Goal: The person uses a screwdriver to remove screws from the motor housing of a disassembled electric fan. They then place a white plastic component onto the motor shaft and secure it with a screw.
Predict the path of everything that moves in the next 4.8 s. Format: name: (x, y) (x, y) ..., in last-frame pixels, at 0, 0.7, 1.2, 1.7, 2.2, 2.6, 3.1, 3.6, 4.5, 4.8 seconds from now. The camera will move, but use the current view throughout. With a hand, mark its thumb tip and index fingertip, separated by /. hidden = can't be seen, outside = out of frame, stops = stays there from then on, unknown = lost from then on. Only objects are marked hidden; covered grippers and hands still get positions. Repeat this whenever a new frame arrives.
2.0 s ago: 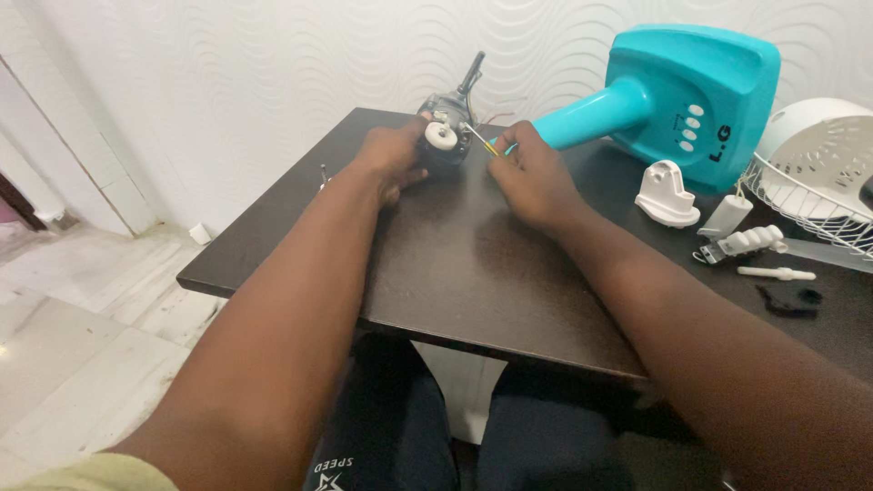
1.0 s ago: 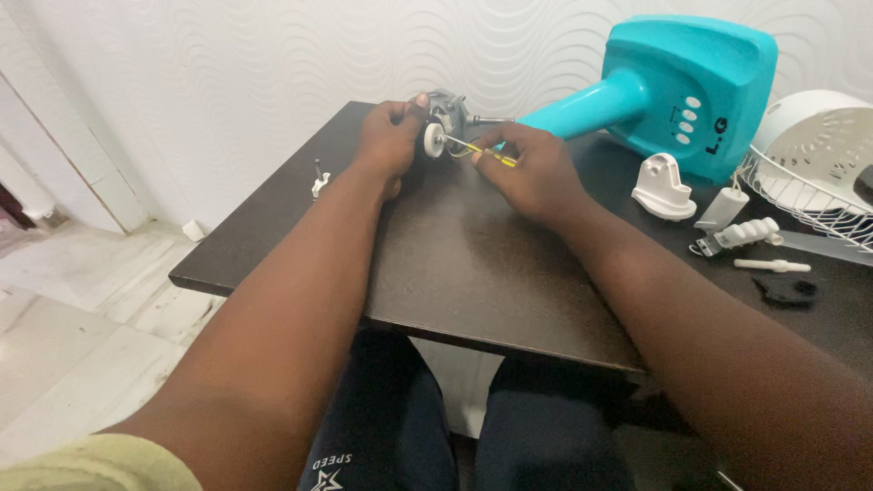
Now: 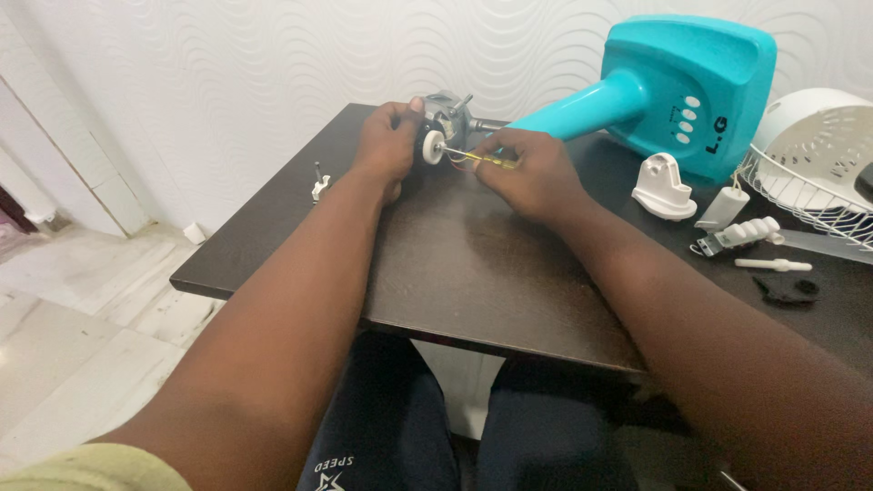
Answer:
right hand: (476, 167)/(478, 161) (478, 172)/(478, 160) (484, 159)/(491, 152) (480, 156)/(488, 164) (476, 178)/(494, 163) (473, 178)/(493, 164) (478, 175)/(496, 160) (475, 172)/(494, 161) (475, 170)/(490, 158) (477, 160)/(484, 163)

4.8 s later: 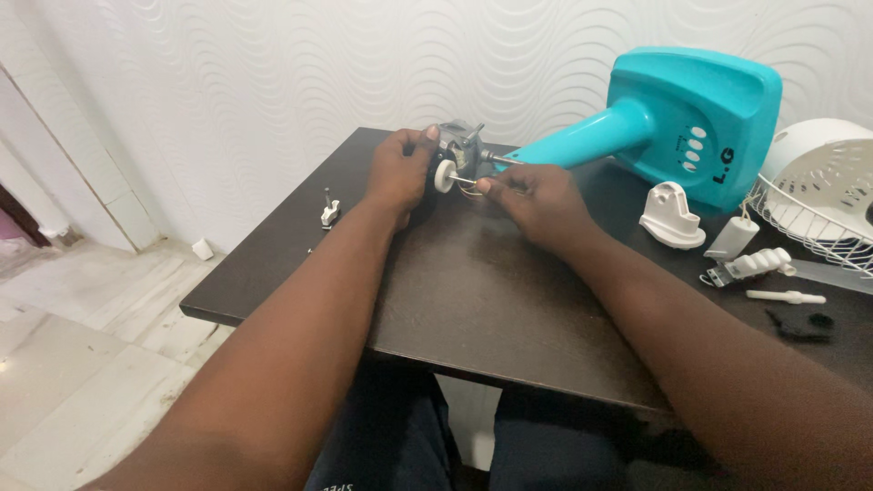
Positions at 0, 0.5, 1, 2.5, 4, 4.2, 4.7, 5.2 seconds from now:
yellow-handled screwdriver: (483, 184) (492, 183) (476, 184) (489, 186) (492, 162) (500, 161) (503, 160) (510, 156)
left hand: (436, 128)/(435, 146) (433, 128)/(431, 147) (435, 128)/(436, 147) (435, 128)/(434, 147) (432, 127)/(433, 151) (433, 125)/(435, 148) (443, 128)/(435, 149) (417, 128)/(430, 151)
right hand: (483, 188)/(490, 190) (480, 194)/(491, 182) (481, 185)/(489, 194) (476, 193)/(484, 187) (492, 166)/(507, 181) (502, 166)/(517, 176) (504, 164)/(518, 176) (508, 160)/(522, 172)

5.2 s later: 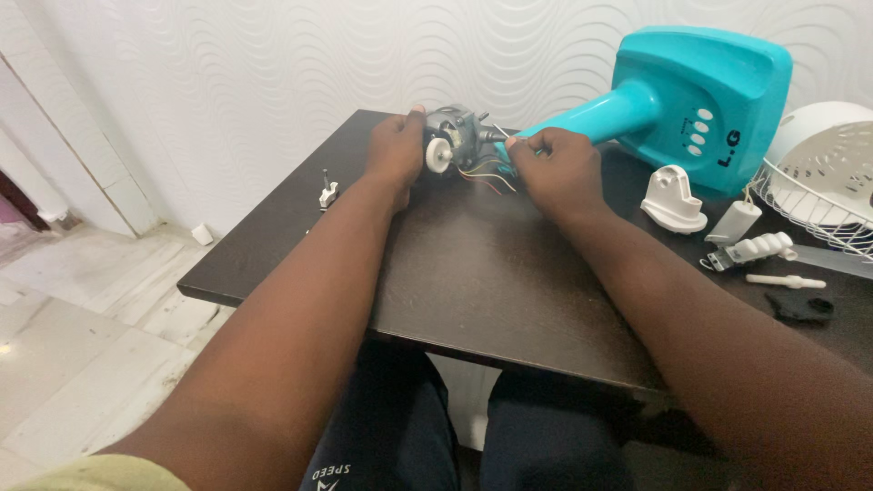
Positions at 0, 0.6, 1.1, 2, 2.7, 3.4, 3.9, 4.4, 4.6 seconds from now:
metal fan motor with black gearbox: (449, 138) (449, 139) (450, 141) (425, 128) (428, 127) (431, 129) (436, 131) (447, 132) (446, 133)
yellow-handled screwdriver: (513, 139) (528, 143) (530, 144) (529, 141) (525, 143) (512, 148) (510, 153) stops
left hand: (417, 110)/(430, 134) (421, 106)/(427, 137) (423, 104)/(429, 136) (383, 108)/(399, 129) (399, 111)/(409, 123) (418, 109)/(418, 120) (424, 116)/(418, 124) (416, 120)/(413, 118) (419, 124)/(404, 116)
right hand: (510, 143)/(525, 155) (517, 146)/(531, 142) (518, 147)/(533, 146) (517, 144)/(526, 149) (513, 147)/(521, 150) (502, 156)/(510, 157) (498, 159)/(508, 157) stops

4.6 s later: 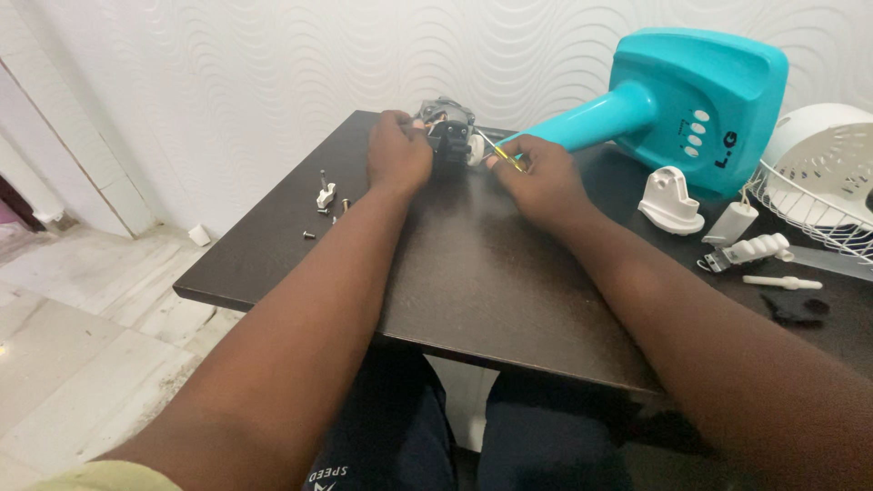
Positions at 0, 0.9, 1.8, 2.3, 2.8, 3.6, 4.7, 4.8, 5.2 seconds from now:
yellow-handled screwdriver: (505, 154) (497, 161) (499, 161) (497, 161) (499, 160) (498, 161) (497, 160) (497, 160) (491, 165)
left hand: (418, 123)/(403, 116) (449, 134)/(415, 114) (451, 122)/(406, 117) (456, 127)/(415, 111) (464, 133)/(426, 112) (459, 130)/(417, 113) (453, 130)/(405, 123) (450, 129)/(404, 125) (451, 127)/(392, 129)

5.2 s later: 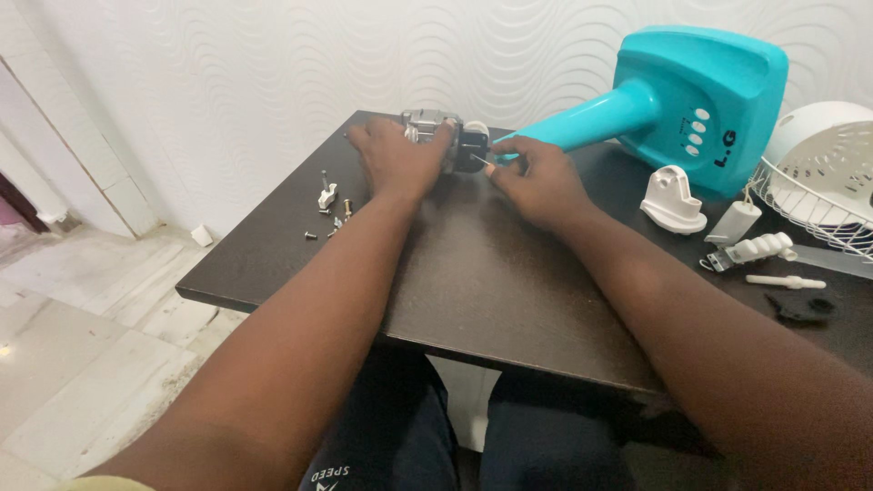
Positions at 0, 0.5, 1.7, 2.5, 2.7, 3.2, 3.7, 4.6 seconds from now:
yellow-handled screwdriver: (491, 165) (496, 168) (541, 224) stops
left hand: (451, 127)/(391, 129) (453, 123)/(392, 126) (448, 119)/(422, 98) (541, 209)/(513, 198) (556, 212)/(516, 191) (547, 202)/(524, 200) (549, 192)/(524, 197) (552, 196)/(532, 197)
right hand: (488, 171)/(495, 149) (497, 177)/(511, 176) (539, 188)/(549, 189) (549, 198)/(542, 192) (556, 198)/(550, 187) (559, 202)/(555, 200) (592, 248)/(597, 235) (723, 273)/(736, 296)

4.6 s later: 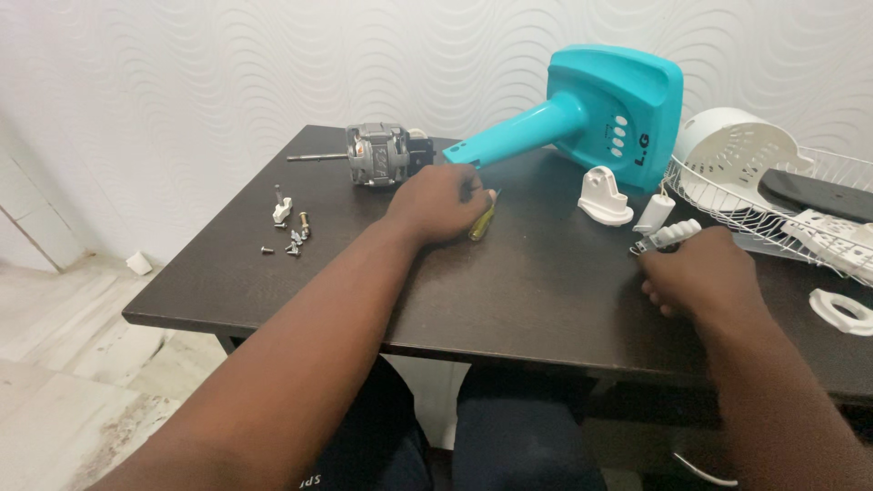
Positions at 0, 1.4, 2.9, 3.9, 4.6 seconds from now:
left hand: (491, 197)/(473, 199) (495, 201)/(482, 197) (442, 165)/(442, 158) (441, 161)/(433, 147) (400, 145)/(346, 118)
right hand: (644, 257)/(656, 276) (613, 274)/(629, 273) (476, 149)/(478, 153) (458, 159)/(467, 140) (444, 164)/(459, 146)

